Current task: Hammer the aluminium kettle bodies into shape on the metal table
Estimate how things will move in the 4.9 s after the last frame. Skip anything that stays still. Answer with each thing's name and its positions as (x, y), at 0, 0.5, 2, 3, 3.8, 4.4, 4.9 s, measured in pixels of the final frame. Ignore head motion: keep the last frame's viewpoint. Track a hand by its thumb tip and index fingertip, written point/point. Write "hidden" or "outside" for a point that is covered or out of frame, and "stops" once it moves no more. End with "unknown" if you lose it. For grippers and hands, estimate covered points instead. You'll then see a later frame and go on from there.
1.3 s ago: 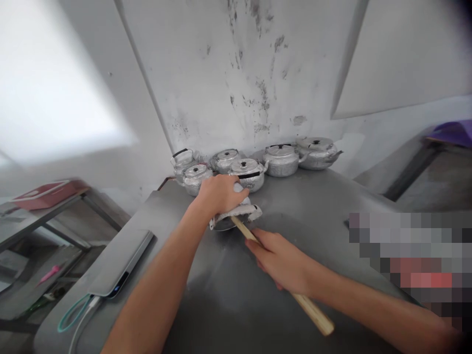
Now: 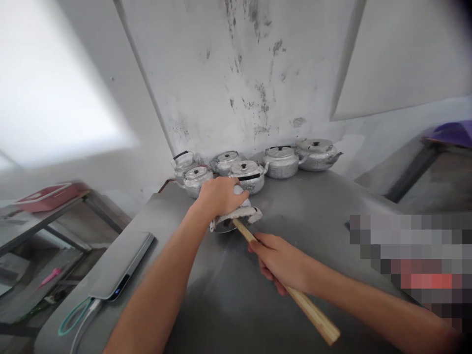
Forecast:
wooden-handled hammer: (271, 263) (273, 262) (268, 258) (267, 261) (268, 263) (263, 273) (258, 273)
right hand: (252, 241)/(250, 255) (250, 238)/(249, 252) (248, 238)/(250, 252) (249, 250)/(256, 259) (249, 243)/(252, 257) (247, 258)/(251, 267) (238, 256)/(245, 267)

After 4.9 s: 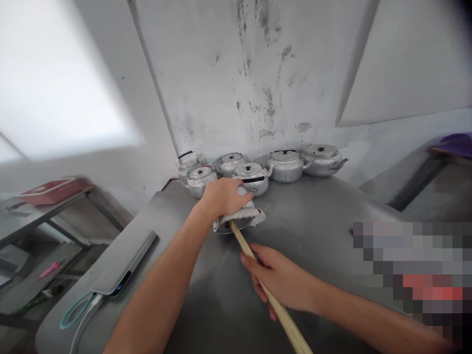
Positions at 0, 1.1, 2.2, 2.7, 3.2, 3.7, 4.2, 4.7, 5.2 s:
wooden-handled hammer: (261, 276) (265, 270) (268, 267) (269, 267) stops
right hand: (241, 258)/(248, 269) (250, 258)/(254, 272) (252, 253)/(256, 266) (249, 251)/(255, 265) (251, 253)/(255, 266) (255, 246)/(254, 257) (253, 246)/(252, 256) (255, 245)/(252, 256) (253, 249)/(252, 262)

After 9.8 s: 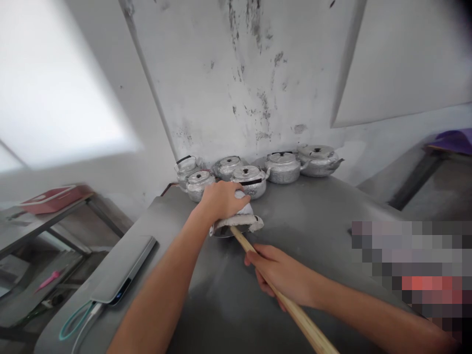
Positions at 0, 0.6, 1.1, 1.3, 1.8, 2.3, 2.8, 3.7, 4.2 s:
right hand: (249, 252)/(246, 263) (248, 248)/(246, 259) (248, 248)/(245, 259) (248, 247)/(245, 259) (246, 256)/(250, 270) (250, 254)/(258, 271) stops

